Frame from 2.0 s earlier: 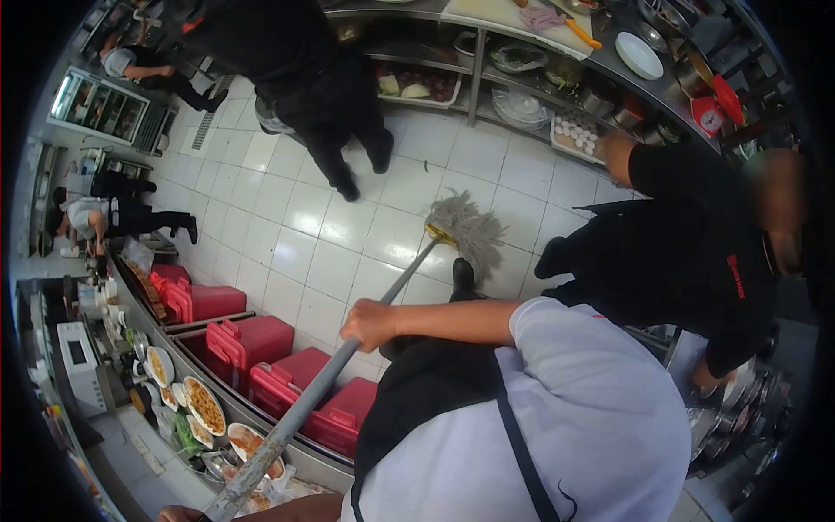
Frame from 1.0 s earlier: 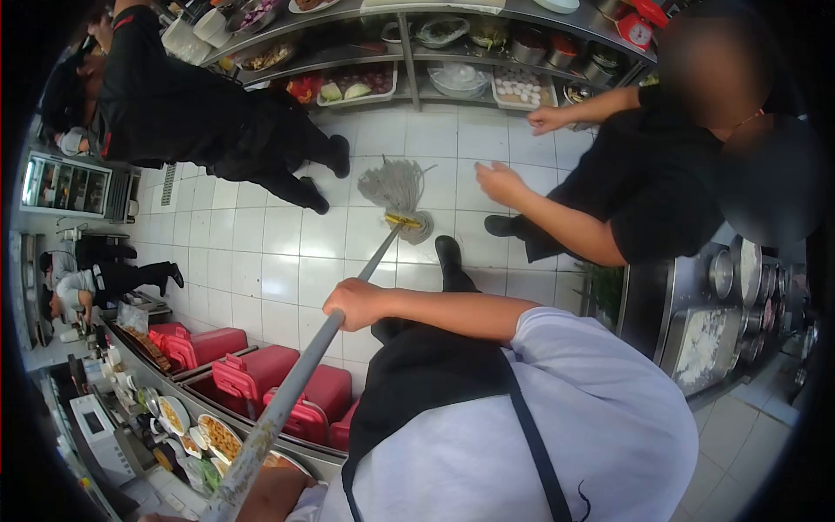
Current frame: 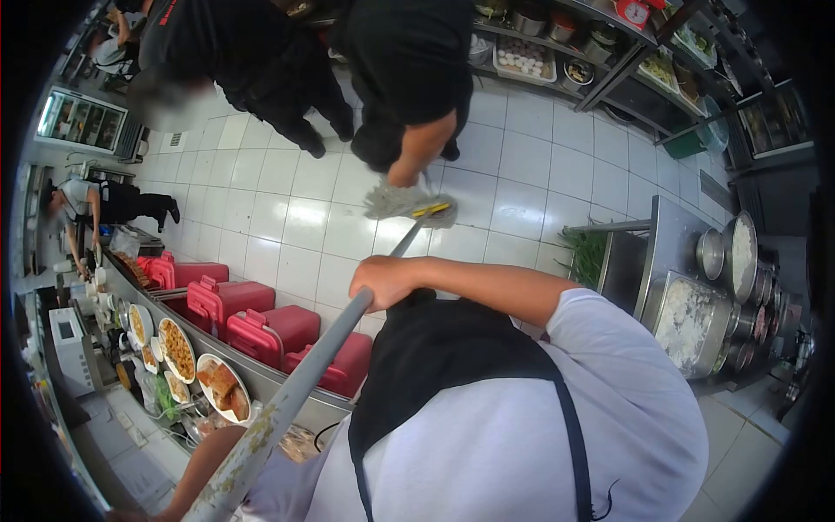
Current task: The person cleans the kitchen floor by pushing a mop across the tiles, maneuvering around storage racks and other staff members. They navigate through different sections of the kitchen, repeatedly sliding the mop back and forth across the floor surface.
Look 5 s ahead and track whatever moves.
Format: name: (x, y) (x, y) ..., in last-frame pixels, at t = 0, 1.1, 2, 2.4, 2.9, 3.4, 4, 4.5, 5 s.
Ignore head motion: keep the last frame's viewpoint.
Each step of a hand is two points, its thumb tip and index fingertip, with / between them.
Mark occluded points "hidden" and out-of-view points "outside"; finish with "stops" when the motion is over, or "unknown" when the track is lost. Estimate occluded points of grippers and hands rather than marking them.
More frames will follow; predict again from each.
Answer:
string mop with long gray handle: (397, 252) (489, 249) (388, 185) (546, 195) (565, 134) (528, 71) (667, 84) (710, 84) (652, 68)

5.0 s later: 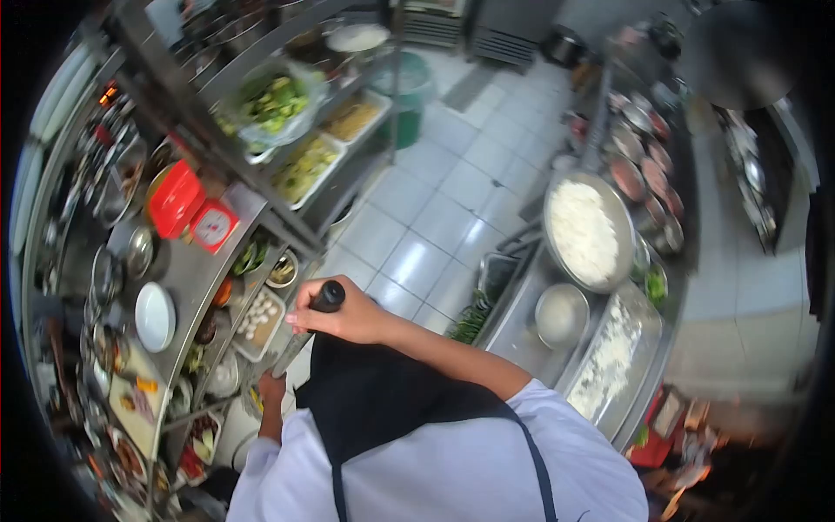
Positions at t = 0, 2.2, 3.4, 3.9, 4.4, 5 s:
string mop with long gray handle: (300, 338) (385, 186) (461, 66) (451, 55) (466, 14) (482, 27)
left hand: (287, 372)/(277, 370) (385, 164)/(384, 168) (459, 63)/(456, 65) (450, 97)/(447, 103) (460, 64)/(455, 66) (479, 51)/(475, 55)
right hand: (294, 316)/(309, 319) outside outside outside outside outside

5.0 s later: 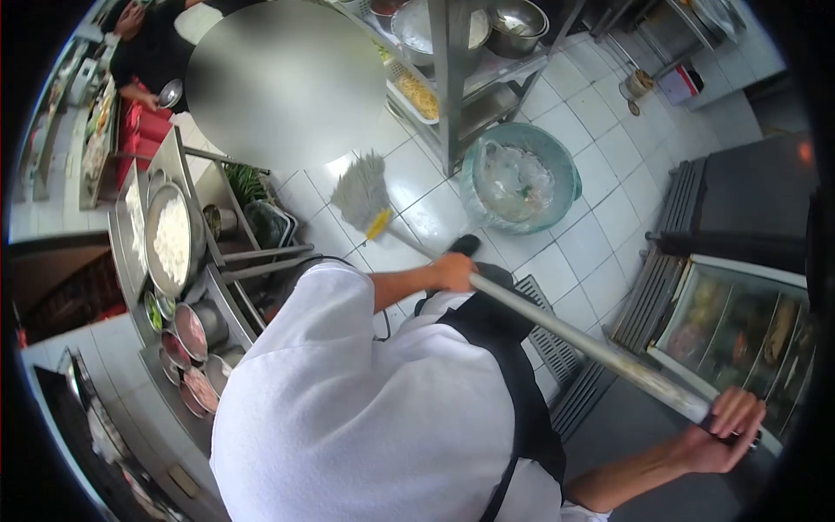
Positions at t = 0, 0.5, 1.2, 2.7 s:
string mop with long gray handle: (428, 254) (531, 272) (632, 250) (672, 106)
left hand: (471, 287)/(473, 280) (544, 299)/(543, 295) (637, 261)/(632, 261) (687, 142)/(682, 145)
right hand: (758, 412)/(739, 430) (788, 339)/(779, 355) unknown

